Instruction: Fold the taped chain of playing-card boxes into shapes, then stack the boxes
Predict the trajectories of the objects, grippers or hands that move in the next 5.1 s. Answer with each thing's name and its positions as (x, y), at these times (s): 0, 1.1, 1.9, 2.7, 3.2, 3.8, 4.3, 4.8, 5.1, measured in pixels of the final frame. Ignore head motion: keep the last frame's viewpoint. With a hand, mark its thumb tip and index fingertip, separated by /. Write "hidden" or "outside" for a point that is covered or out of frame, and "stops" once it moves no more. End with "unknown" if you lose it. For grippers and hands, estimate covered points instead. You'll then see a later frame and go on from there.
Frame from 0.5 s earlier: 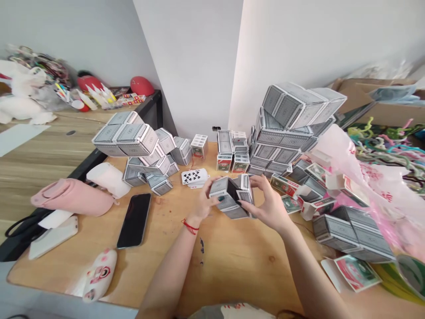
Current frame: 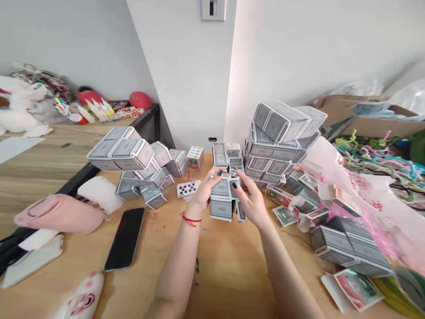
taped chain of gray playing-card boxes: (225, 197) (231, 197) (233, 199) (234, 195) (232, 196) (232, 193) (233, 195) (233, 196) (226, 185)
left hand: (224, 175)/(226, 171) (227, 175)/(230, 173) (230, 176)/(233, 175) (225, 173)/(229, 169) (224, 174)/(229, 170) (225, 175)/(229, 169) (227, 176)/(231, 173) (222, 169)/(227, 173) (204, 165)/(213, 169)
right hand: (235, 186)/(236, 172) (243, 182)/(244, 173) (243, 183)/(242, 174) (243, 187)/(243, 172) (241, 189)/(238, 175) (244, 190)/(248, 168) (243, 190)/(241, 171) (243, 181)/(236, 171) (252, 184)/(249, 180)

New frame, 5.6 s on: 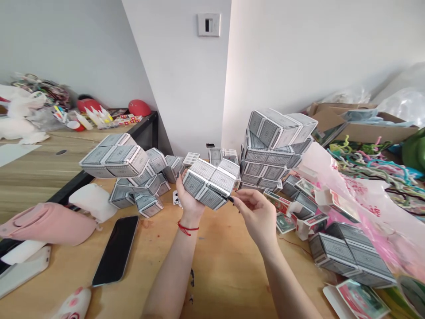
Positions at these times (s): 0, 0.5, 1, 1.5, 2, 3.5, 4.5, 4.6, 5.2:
taped chain of gray playing-card boxes: (212, 183) (212, 183) (218, 183) (221, 182) (220, 183) (227, 185) (231, 184) (232, 184) (236, 182)
left hand: (180, 175)/(192, 170) (181, 174)/(192, 170) (182, 174)/(191, 172) (182, 175)/(190, 172) (181, 175)/(191, 170) (192, 173)/(200, 170) (195, 173)/(203, 172) (195, 173)/(204, 172) (200, 174)/(208, 174)
right hand: (232, 198)/(235, 194) (232, 194)/(234, 188) (227, 202)/(240, 194) (230, 199)/(240, 191) (229, 201)/(240, 192) (232, 200)/(246, 190) (231, 203)/(250, 191) (231, 205)/(250, 192) (235, 203)/(254, 188)

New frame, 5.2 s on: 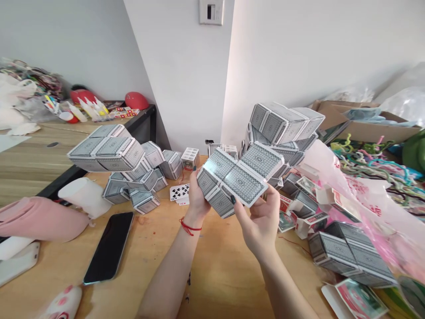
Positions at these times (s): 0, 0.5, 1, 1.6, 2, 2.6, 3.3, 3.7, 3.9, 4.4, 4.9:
taped chain of gray playing-card boxes: (236, 179) (239, 181) (236, 181) (234, 182) (233, 182) (228, 180) (228, 181) (228, 182) (228, 182) (230, 181) (233, 195)
left hand: (199, 169)/(207, 170) (197, 170)/(206, 170) (193, 169)/(202, 168) (192, 170)/(201, 167) (190, 169)/(200, 167) (186, 169)/(196, 167) (187, 169)/(196, 167) (186, 169)/(194, 168) (185, 170)/(193, 167) (185, 169)/(197, 166) (209, 204)/(204, 190)
right hand: (236, 200)/(257, 185) (241, 198)/(263, 185) (238, 199)/(261, 186) (235, 201)/(254, 186) (233, 199)/(250, 186) (237, 198)/(248, 192) (235, 200)/(237, 192) (233, 201)/(233, 197) (233, 201)/(232, 197) (235, 197)/(233, 191) (242, 206)/(240, 201)

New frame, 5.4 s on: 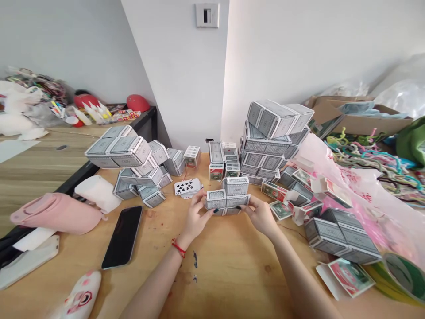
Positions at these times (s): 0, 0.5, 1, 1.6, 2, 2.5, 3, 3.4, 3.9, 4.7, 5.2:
left hand: (214, 209)/(214, 201) (213, 207)/(215, 203) (212, 207)/(214, 202) (213, 207)/(215, 201) (213, 207)/(216, 203) (214, 207)/(216, 203) (214, 208)/(216, 204) (213, 207)/(216, 203) (212, 207)/(213, 202) (212, 207)/(209, 210) (212, 207)/(211, 207)

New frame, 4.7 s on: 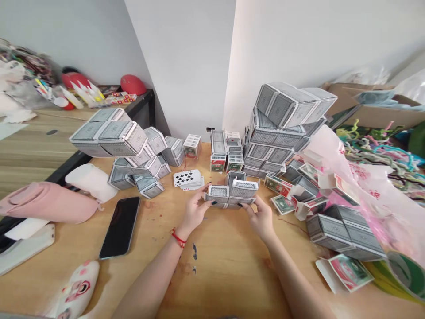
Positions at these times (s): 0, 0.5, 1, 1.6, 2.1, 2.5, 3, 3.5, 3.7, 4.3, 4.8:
left hand: (213, 200)/(209, 203) (213, 200)/(212, 200) (219, 209)/(213, 187) (218, 211)/(218, 199) (220, 210)/(219, 199) (221, 209)/(217, 197) (220, 208)/(215, 191) (218, 207)/(220, 196) (218, 208)/(221, 196) (221, 208)/(220, 192) (219, 209)/(223, 196)
right hand: (244, 204)/(243, 204) (244, 203)/(243, 205) (244, 206)/(244, 199) (222, 213)/(255, 185) (225, 211)/(257, 186) (227, 210)/(256, 187) (226, 210)/(255, 185) (223, 213)/(251, 186) (222, 213)/(249, 186) (220, 213)/(247, 184) (231, 206)/(237, 187)

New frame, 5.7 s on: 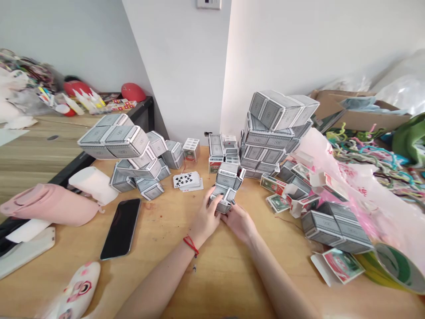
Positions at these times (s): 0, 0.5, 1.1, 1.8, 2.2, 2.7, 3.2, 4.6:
left hand: (215, 210)/(223, 196) (215, 209)/(222, 197) (224, 211)/(224, 196) (219, 212)/(223, 197) (221, 213)/(223, 195) (223, 211)/(224, 194) (223, 208)/(225, 196) (225, 212)/(227, 199)

